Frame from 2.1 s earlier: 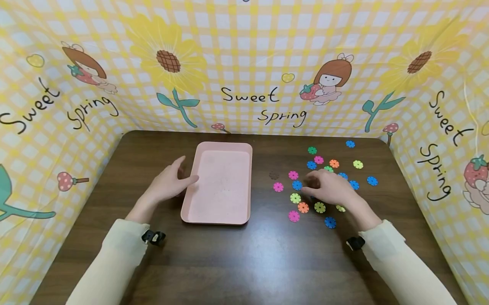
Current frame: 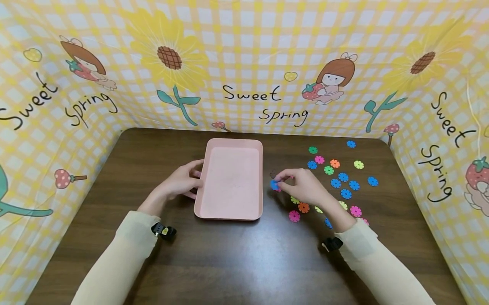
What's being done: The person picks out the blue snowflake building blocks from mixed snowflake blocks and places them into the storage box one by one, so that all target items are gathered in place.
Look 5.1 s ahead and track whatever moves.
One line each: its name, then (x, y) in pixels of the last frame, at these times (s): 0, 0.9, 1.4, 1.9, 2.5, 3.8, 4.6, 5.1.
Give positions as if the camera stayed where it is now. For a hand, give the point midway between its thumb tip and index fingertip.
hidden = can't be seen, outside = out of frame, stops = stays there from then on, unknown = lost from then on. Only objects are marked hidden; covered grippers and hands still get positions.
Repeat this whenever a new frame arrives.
blue snowflake block: (274, 185) (232, 200) (227, 203) stops
blue snowflake block: hidden (313, 193) (313, 193) (313, 193) hidden (313, 192) (286, 184) (256, 184)
right hand: (268, 183) (226, 198) (221, 201) (238, 191) (282, 180) (304, 191) (278, 182) (249, 183)

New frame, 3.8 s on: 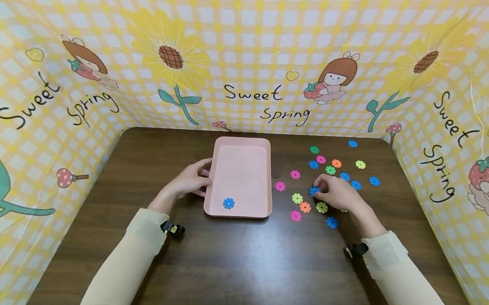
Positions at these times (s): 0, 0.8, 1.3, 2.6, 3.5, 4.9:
blue snowflake block: (314, 191) (287, 184) (258, 183) (232, 191) stops
right hand: (306, 191) (279, 182) (250, 183) (242, 181) (310, 209) (320, 219)

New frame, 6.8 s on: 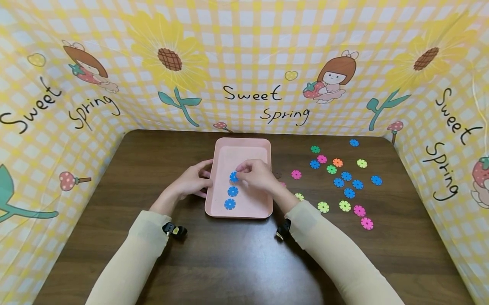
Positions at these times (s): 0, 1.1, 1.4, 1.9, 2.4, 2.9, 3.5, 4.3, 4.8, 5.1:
blue snowflake block: (315, 164) (315, 164) (315, 164) (315, 164) (314, 163) (314, 165) (303, 163) (251, 163) (237, 166) (235, 168)
right hand: (229, 173) (267, 155) (286, 155) (304, 160) (306, 164) (305, 165) (294, 161) (244, 162) (229, 165) (228, 165)

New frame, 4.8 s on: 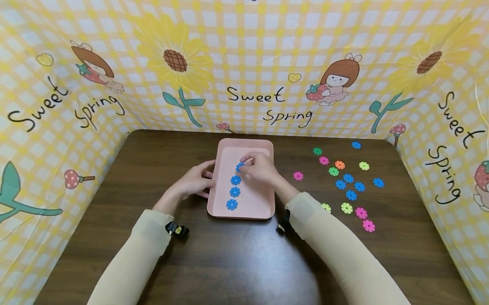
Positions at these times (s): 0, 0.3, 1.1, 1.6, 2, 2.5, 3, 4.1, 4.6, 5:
blue snowflake block: (341, 185) (341, 185) (341, 185) (341, 185) (341, 185) (341, 185) (341, 184) (317, 173) (277, 165) (253, 160)
right hand: (232, 165) (231, 165) (261, 159) (302, 165) (325, 171) (331, 181) (330, 184) (306, 173) (268, 165) (244, 160)

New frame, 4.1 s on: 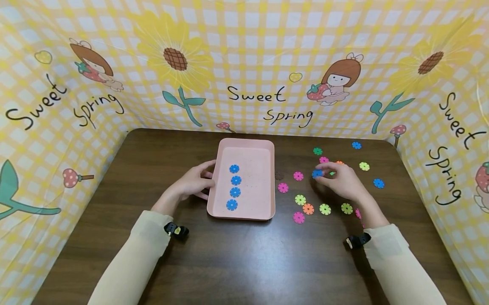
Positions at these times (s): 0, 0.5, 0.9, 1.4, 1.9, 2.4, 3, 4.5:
blue snowflake block: (317, 174) (277, 165) (253, 160) (242, 158) (238, 159) stops
right hand: (307, 173) (268, 165) (244, 159) (233, 158) (231, 157) (248, 150) (302, 158) (337, 179)

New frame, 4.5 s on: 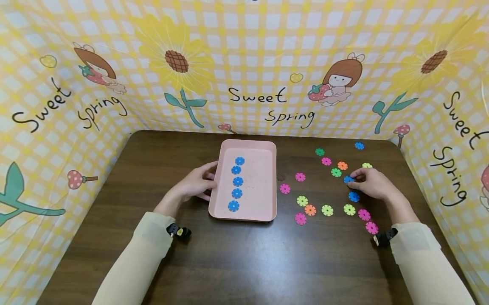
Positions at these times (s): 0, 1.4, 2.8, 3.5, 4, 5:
blue snowflake block: (348, 180) (288, 184) (262, 208) stops
right hand: (339, 180) (283, 183) (282, 190) (339, 191) (343, 197) (343, 196)

